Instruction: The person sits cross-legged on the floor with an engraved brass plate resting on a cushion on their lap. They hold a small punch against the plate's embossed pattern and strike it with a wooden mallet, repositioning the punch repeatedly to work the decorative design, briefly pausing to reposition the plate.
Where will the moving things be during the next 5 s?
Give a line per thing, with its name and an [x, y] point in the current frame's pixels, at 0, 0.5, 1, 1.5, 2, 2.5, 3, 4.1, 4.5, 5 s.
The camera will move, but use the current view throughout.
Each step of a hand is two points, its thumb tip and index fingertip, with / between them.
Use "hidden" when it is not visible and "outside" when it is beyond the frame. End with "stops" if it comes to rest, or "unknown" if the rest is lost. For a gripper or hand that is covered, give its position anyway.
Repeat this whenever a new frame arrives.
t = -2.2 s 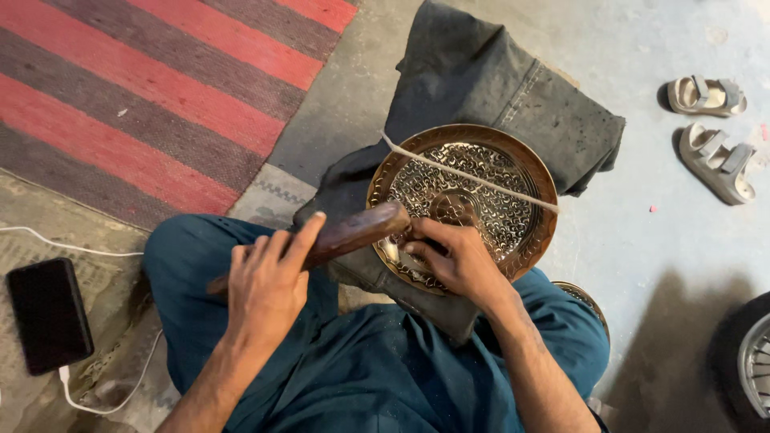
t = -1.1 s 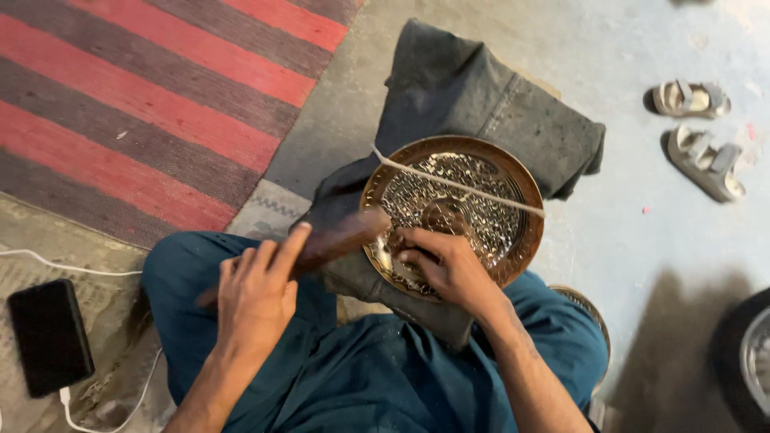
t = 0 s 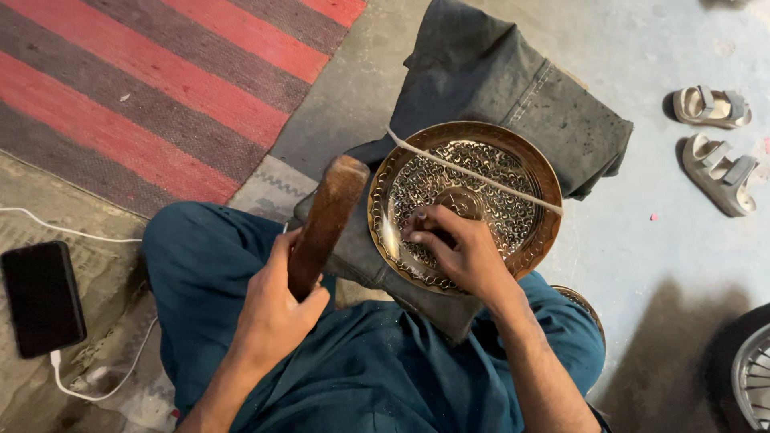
wooden mallet: [322, 231] [332, 236] [336, 229] [342, 204] [333, 231] [338, 215] [328, 230] [312, 207] [353, 214] [386, 179]
small metal punch: [420, 219] [421, 222] [422, 226] [420, 220] [418, 220] [416, 220] hidden [441, 222] stops
left hand: [320, 284]/[307, 235] [302, 279]/[301, 223] [311, 254]/[328, 195] [313, 254]/[327, 192] [311, 250]/[326, 196] [311, 252]/[319, 191] [305, 256]/[320, 197] [329, 261]/[319, 218] [305, 253]/[330, 188] [325, 215]/[370, 147]
right hand: [416, 237]/[417, 216] [416, 237]/[414, 217] [416, 237]/[414, 219] [416, 236]/[416, 219] [416, 237]/[415, 219] [415, 236]/[411, 214] [411, 236]/[407, 214] [427, 234]/[433, 216] [426, 235]/[433, 218] [428, 232]/[438, 214]

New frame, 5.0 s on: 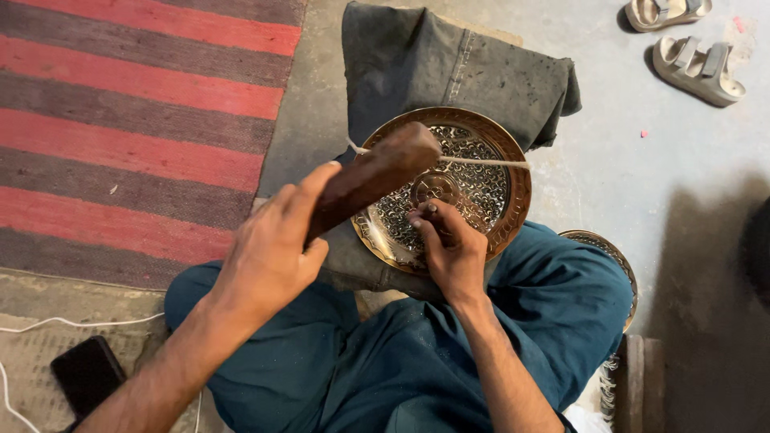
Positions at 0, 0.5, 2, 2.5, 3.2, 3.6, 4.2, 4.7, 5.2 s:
wooden mallet: [359, 188] [331, 215] [329, 206] [334, 208] [344, 200] [341, 219] [252, 228] [294, 219] [350, 218]
small metal punch: [430, 210] hidden [428, 210] [428, 214] [431, 205] [438, 204] [450, 202] [428, 207] [433, 207]
left hand: [315, 238]/[332, 164] [309, 220]/[341, 168] [307, 220]/[330, 173] [307, 225]/[326, 174] [308, 243]/[311, 185] [305, 233]/[335, 181] [341, 264]/[318, 224] [337, 271]/[314, 233] [313, 265]/[312, 206]
right hand: [420, 222]/[424, 202] [421, 222]/[425, 201] [422, 225]/[424, 201] [421, 224]/[423, 202] [421, 220]/[421, 198] [422, 225]/[421, 205] [446, 208]/[449, 189] [418, 218]/[418, 202] [420, 218]/[425, 202]

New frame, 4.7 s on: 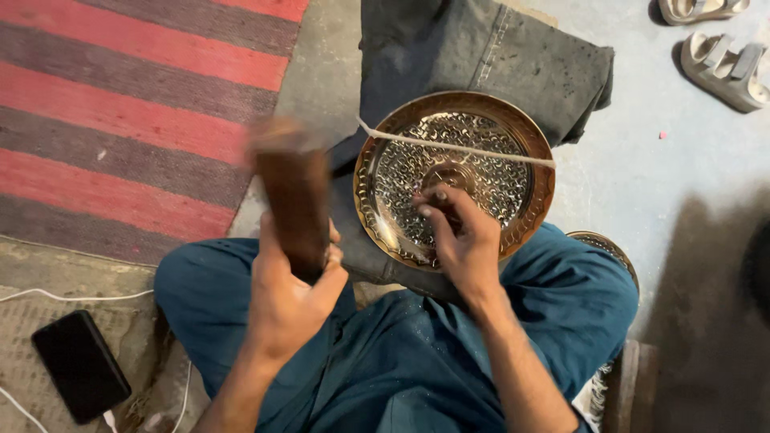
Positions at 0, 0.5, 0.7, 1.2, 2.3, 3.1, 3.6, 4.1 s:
wooden mallet: [296, 202] [356, 205] [344, 198] [356, 184] [348, 180] [285, 273] [330, 232] [344, 191]
small metal punch: [438, 197] [442, 198] [440, 198] [440, 197] [437, 200] [438, 176] [428, 177] [429, 176]
left hand: [338, 260]/[316, 218] [314, 252]/[316, 190] [305, 229]/[325, 169] [306, 194]/[359, 147] [309, 184]/[350, 137] [300, 311]/[273, 279] [316, 278]/[294, 233] [320, 240]/[312, 170]
right hand: [426, 208]/[427, 191] [428, 209]/[434, 192] [429, 208]/[433, 188] [428, 208]/[435, 189] [430, 207]/[434, 185] [433, 192]/[427, 174] [422, 194]/[420, 174] [423, 193]/[420, 174]

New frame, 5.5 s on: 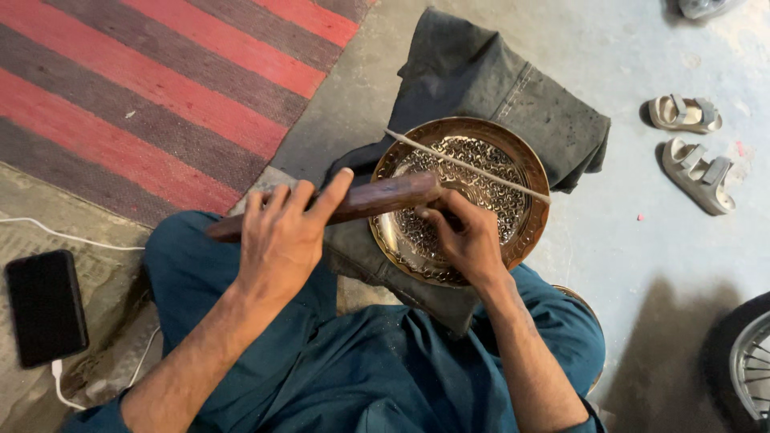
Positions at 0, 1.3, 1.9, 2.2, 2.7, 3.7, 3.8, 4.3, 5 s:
wooden mallet: [342, 204] [355, 189] [350, 185] [337, 176] [273, 232] [203, 266] [221, 258] [226, 232] [227, 231]
small metal punch: [433, 203] [426, 199] [420, 197] [422, 196] [536, 202] hidden hidden hidden hidden
left hand: [321, 223]/[343, 168] [316, 220]/[341, 168] [311, 221]/[330, 164] [314, 219]/[311, 153] [264, 279]/[244, 224] [222, 296]/[192, 281] [233, 289]/[205, 272] [245, 241]/[226, 220] [249, 247]/[233, 225]
right hand: [426, 212]/[426, 193] [420, 212]/[422, 193] [419, 214]/[418, 188] [421, 212]/[421, 190] [545, 207]/[553, 193] [417, 343]/[420, 336] [412, 360]/[412, 354] [445, 274]/[446, 269] [438, 217]/[444, 214]

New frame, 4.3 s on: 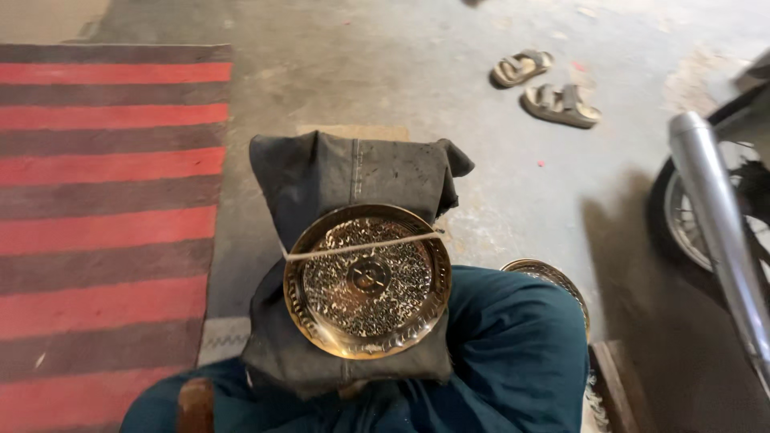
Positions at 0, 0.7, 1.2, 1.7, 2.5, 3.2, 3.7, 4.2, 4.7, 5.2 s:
wooden mallet: [196, 409] [199, 406] [187, 417] [212, 408] [362, 432] stops
left hand: [223, 400]/[193, 392] [230, 402]/[203, 391] [226, 404]/[197, 394] [235, 422]/[197, 414] [280, 306]/[265, 274] [285, 210]/[288, 225] [290, 224]/[292, 227] [286, 217]/[290, 219] [279, 234]/[283, 232] [289, 403]/[279, 386]
right hand: [414, 319]/[413, 312] [380, 271]/[384, 264] [376, 300]/[378, 291] [372, 393]/[369, 378] [453, 233]/[439, 215] [438, 207]/[443, 226] [453, 230]/[445, 247] [450, 209]/[456, 243] [457, 220]/[454, 241] [482, 298]/[472, 279]

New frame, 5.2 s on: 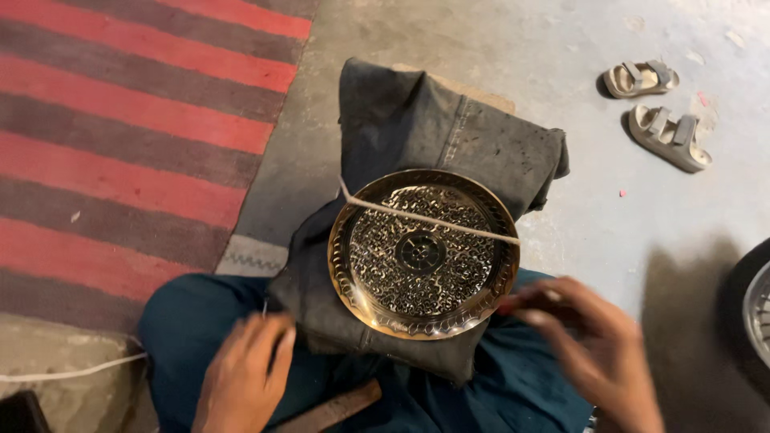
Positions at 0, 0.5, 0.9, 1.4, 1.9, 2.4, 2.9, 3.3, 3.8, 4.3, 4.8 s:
wooden mallet: [330, 410] [307, 418] [275, 359] [310, 310] [316, 293] [302, 301] [302, 286] [304, 289] [303, 278] [306, 289] [303, 282]
small metal punch: [535, 298] [413, 239] [405, 240] stops
left hand: [289, 342]/[285, 322] outside/[271, 406] [289, 400]/[264, 341] [306, 338]/[286, 277] [309, 316]/[299, 252] [298, 296]/[303, 243] [307, 295]/[287, 236] [299, 291]/[285, 237] [304, 297]/[281, 242] [294, 299]/[297, 241] [306, 307]/[279, 245]
right hand: [528, 315]/[523, 291] [408, 262]/[402, 242] [402, 258]/[396, 236] [400, 258]/[394, 236] [401, 259]/[399, 240] [402, 257]/[399, 239] stops

